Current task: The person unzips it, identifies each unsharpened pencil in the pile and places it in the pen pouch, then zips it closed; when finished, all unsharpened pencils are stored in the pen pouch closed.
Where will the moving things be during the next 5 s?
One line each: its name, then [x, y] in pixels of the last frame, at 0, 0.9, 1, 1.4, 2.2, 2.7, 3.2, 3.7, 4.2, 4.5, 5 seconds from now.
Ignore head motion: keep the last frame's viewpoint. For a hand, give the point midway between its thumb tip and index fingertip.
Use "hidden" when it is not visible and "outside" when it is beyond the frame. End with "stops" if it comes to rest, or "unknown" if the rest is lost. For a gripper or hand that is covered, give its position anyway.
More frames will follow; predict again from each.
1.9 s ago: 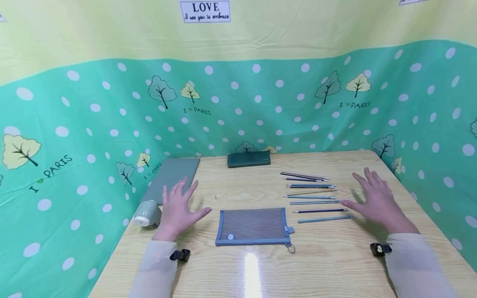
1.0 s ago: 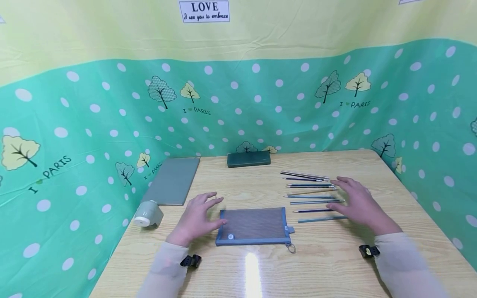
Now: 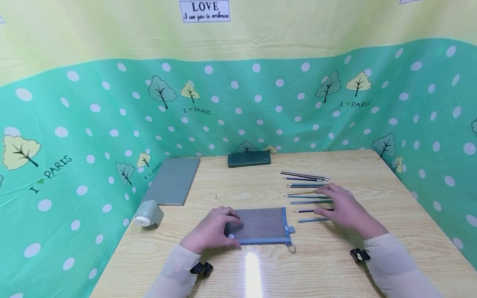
blue mesh zipper pen pouch: [253, 226] [253, 216] [252, 214] [242, 206] [235, 203] [235, 201] [230, 201] [226, 204] stops
left hand: [239, 237] [233, 227] [232, 223] [223, 209] [215, 203] [219, 203] [235, 211] [246, 214] [251, 217] [252, 220] [247, 219]
right hand: [314, 202] [293, 202] [290, 202] [278, 201] [266, 202] [267, 200] [264, 202] [260, 207] [258, 209] [256, 211] [257, 214]

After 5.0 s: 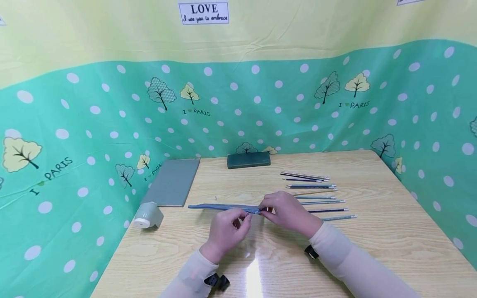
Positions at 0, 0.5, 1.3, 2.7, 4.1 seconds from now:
blue mesh zipper pen pouch: [224, 208] [232, 199] [238, 203] [246, 199] [246, 207]
left hand: [247, 220] [240, 217] [227, 209] [200, 206] [202, 225]
right hand: [256, 215] [259, 214] [271, 204] [282, 199] [280, 208]

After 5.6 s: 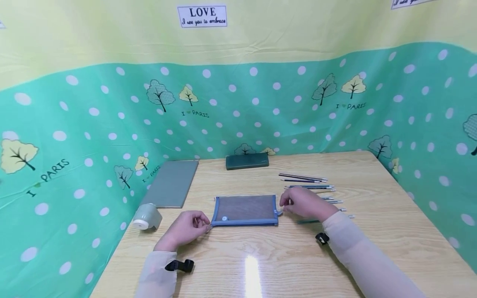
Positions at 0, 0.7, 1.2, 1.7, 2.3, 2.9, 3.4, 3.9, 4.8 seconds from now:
blue mesh zipper pen pouch: [245, 210] [246, 210] [245, 211] [244, 211] [242, 209] [237, 206] stops
pale yellow unsharpened pencil: [303, 175] [303, 175] [303, 175] [303, 175] [303, 175] [303, 175] [302, 176] [301, 175] [296, 169]
left hand: [206, 229] [218, 228] [217, 228] [217, 225] [215, 222] [213, 219] stops
right hand: [281, 210] [297, 189] [310, 179] [314, 177] [313, 179] [312, 177] [313, 178] [315, 178] [312, 171]

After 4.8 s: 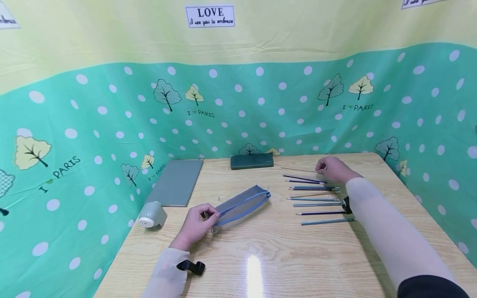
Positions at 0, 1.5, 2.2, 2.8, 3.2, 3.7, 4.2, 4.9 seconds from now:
pale yellow unsharpened pencil: [301, 170] [282, 176] [272, 184] [261, 196] [254, 204] [246, 211] [242, 213] [244, 206]
right hand: [317, 172] [299, 174] [290, 180] [278, 189] [271, 194] [261, 203] [254, 208] [256, 206]

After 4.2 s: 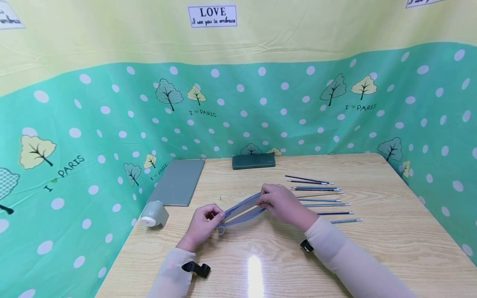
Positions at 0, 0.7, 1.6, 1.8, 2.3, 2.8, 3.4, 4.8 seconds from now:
right hand: [256, 208] [258, 206] [266, 196] [269, 193] [277, 186] [290, 179] [299, 175] [314, 177]

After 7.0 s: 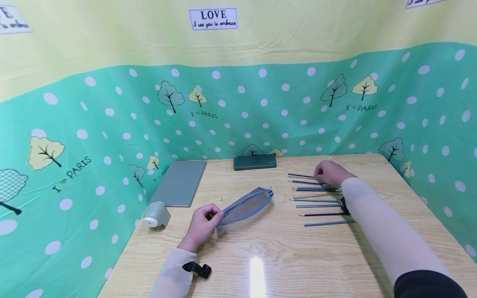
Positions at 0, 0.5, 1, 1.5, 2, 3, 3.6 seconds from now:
dark striped unsharpened pencil: [308, 176] [302, 171] [295, 169] [289, 167] [288, 172] [269, 190] [258, 204]
right hand: [315, 179] [310, 173] [302, 171] [298, 169] [296, 173] [278, 188] [266, 199]

